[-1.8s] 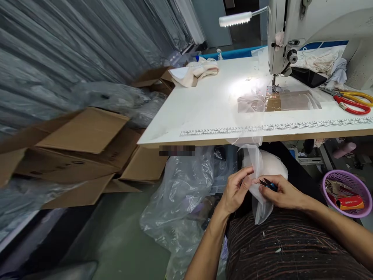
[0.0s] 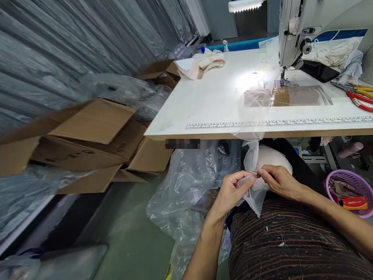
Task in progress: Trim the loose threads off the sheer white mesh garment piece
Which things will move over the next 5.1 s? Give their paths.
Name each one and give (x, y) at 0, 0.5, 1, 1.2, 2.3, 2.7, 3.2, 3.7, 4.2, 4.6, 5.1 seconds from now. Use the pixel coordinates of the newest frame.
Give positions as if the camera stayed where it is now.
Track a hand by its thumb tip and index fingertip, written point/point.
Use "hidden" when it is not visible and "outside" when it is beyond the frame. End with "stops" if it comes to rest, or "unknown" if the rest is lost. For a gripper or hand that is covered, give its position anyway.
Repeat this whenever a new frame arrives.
blue-handled thread snips: (259, 173) (257, 173) (256, 173) (263, 169) (298, 163) (287, 163) (264, 167) (275, 187) (275, 176) (274, 168) (284, 174)
sheer white mesh piece: (254, 193) (255, 193) (256, 193) (258, 192) (272, 167) (273, 159) stops
sheer white mesh piece: (251, 149) (251, 149) (251, 149) (251, 149) (251, 149) (251, 140) (252, 153) (261, 156) (265, 155) stops
left hand: (258, 177)/(257, 181) (256, 175)/(257, 180) (257, 175)/(256, 181) (259, 173)/(258, 177) (254, 160)/(244, 152) (242, 151)/(243, 152) (242, 168)/(247, 170) (256, 166)/(261, 160) (254, 163)/(261, 162) (254, 163)/(259, 163) (254, 160)/(259, 161)
right hand: (256, 171)/(255, 181) (256, 170)/(255, 180) (256, 172)/(259, 183) (260, 165)/(258, 176) (290, 161)/(288, 163) (280, 161)/(277, 165) (250, 170)/(252, 174) (262, 191)/(261, 195) (276, 190)/(279, 204) (256, 173)/(258, 174) (268, 187)/(271, 197)

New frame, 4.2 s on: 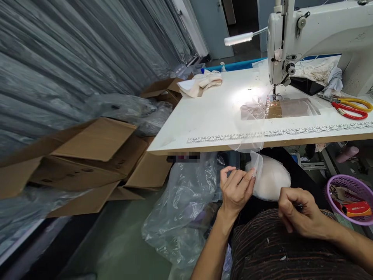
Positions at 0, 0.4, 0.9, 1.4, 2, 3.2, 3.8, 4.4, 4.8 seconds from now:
blue-handled thread snips: (271, 183) (270, 176) (278, 180) (275, 173) (305, 159) (270, 190) (253, 181) (251, 181) (264, 176)
sheer white mesh piece: (255, 165) (255, 165) (255, 165) (252, 165) (254, 166) (253, 198) (247, 202) (246, 203) (250, 202)
left hand: (251, 173)/(257, 171) (252, 172)/(256, 172) (251, 170)/(256, 170) (248, 171)/(252, 169) (257, 176)/(262, 174) (256, 187)/(254, 190) (252, 184)/(253, 186) (252, 184)/(252, 188) (245, 176)/(241, 180)
right hand: (271, 197)/(275, 211) (253, 182)/(256, 183) (262, 194)/(268, 204) (257, 177)/(259, 179) (294, 155)/(292, 158) (254, 195)/(257, 202) (250, 175)/(253, 191) (248, 177)/(257, 191) (258, 176)/(256, 185)

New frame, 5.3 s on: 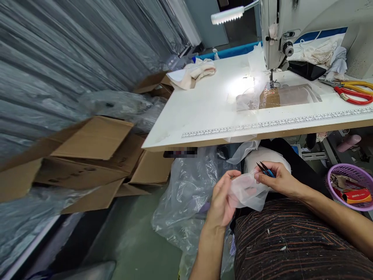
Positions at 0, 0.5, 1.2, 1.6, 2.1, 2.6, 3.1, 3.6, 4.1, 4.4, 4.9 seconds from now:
blue-handled thread snips: (266, 170) (264, 175) (268, 174) (270, 177) (271, 181) (262, 187) (259, 186) (271, 180) (284, 187) (292, 160) (277, 157)
sheer white mesh piece: (248, 191) (248, 203) (255, 187) (252, 200) (251, 202) (254, 205) (255, 207) (253, 209) (269, 201) (266, 167) (270, 170)
left hand: (229, 172)/(239, 175) (245, 182)/(251, 172) (255, 178)/(257, 177) (259, 185)/(257, 188) (261, 190)/(259, 192) (263, 191)/(259, 197) (265, 189)/(257, 202) (265, 191)/(257, 186) (276, 201)/(270, 192) (255, 158)/(250, 153) (275, 173)/(269, 156)
right hand: (248, 178)/(254, 178) (251, 182)/(257, 186) (251, 185)/(257, 186) (253, 186)/(263, 191) (257, 185)/(265, 193) (263, 183)/(269, 199) (259, 187)/(266, 195) (257, 197)/(258, 189) (276, 195)/(270, 187) (281, 159)/(282, 165) (272, 156)/(269, 155)

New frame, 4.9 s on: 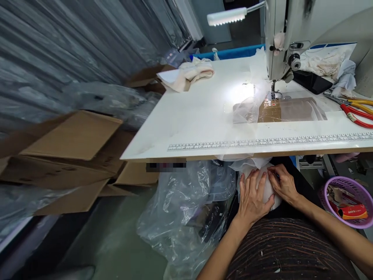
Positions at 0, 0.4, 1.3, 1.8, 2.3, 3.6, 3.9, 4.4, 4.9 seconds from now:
blue-handled thread snips: (275, 174) (271, 174) (267, 187) (268, 202) (246, 196) (267, 197) (290, 184) (265, 170) (260, 224)
sheer white mesh piece: (266, 188) (265, 188) (264, 178) (264, 178) (264, 178) (264, 178) hidden hidden hidden
sheer white mesh piece: (248, 163) (248, 163) (249, 179) (244, 217) (242, 219) (247, 219) (263, 193) (261, 196) (266, 192)
sheer white mesh piece: hidden hidden (227, 172) (227, 172) (227, 172) (227, 172) (227, 172) (227, 172) (233, 220)
left hand: (271, 193)/(267, 174) (268, 190)/(264, 172) (254, 179)/(250, 182) (249, 204)/(245, 193) (247, 202)/(250, 203) (248, 196)/(249, 193) (252, 188)/(249, 180) (233, 181)/(233, 174) (231, 204)/(249, 193)
right hand: (270, 173)/(267, 171) (266, 171)/(263, 169) (262, 187)/(256, 188) (256, 205)/(258, 212) (245, 192)/(251, 205) (254, 198)/(257, 204) (277, 183)/(279, 190) (252, 171)/(252, 161) (244, 227)/(245, 233)

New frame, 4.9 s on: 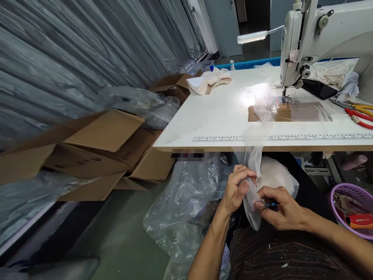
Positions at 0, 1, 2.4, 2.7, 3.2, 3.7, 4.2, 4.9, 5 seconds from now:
blue-handled thread snips: (270, 205) (262, 183) (280, 185) (282, 186) (281, 184) (281, 186) (269, 188) (286, 183) (285, 197)
sheer white mesh piece: (252, 191) (251, 188) (269, 180) (268, 177) (266, 174) (266, 175) (265, 175) (266, 173) (268, 178)
left hand: (248, 182)/(261, 179) (256, 186)/(255, 188) (264, 192)/(266, 188) (269, 191)/(272, 181) (269, 184)/(270, 184) (271, 189)/(267, 189) (271, 188)/(266, 192) (272, 190)/(270, 192) (273, 201)/(273, 195)
right hand: (257, 206)/(257, 211) (261, 179)/(262, 194) (264, 191)/(267, 194) (268, 189)/(265, 195) (271, 187)/(268, 191) (270, 190)/(268, 193) (272, 184)/(270, 196) (271, 195)/(268, 183) (272, 204)/(267, 194)

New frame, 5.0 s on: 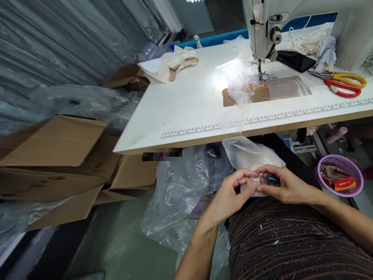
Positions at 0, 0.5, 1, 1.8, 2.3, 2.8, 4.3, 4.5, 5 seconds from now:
blue-handled thread snips: (269, 179) (290, 177) (284, 157) (267, 156) (279, 149) (265, 158) (241, 160) (243, 157) (282, 168)
sheer white mesh piece: (249, 163) (263, 168) (262, 161) (252, 160) (255, 148) stops
sheer white mesh piece: hidden (234, 140) (234, 140) (234, 140) (234, 140) (240, 153) (230, 177) (231, 178) (257, 187)
left hand: (258, 185)/(259, 179) (264, 189)/(269, 193) (247, 149)/(244, 147) (255, 171)/(264, 162) (242, 169)/(238, 159) (230, 151)/(230, 155) (240, 160)/(239, 166) (242, 160)/(241, 166) (255, 172)/(253, 177)
right hand: (257, 188)/(252, 180) (276, 195)/(269, 178) (275, 156)/(275, 155) (261, 154)/(258, 151) (269, 147)/(265, 143) (251, 158)/(251, 160) (240, 156)/(248, 170) (242, 153)/(248, 166) (268, 169)/(274, 176)

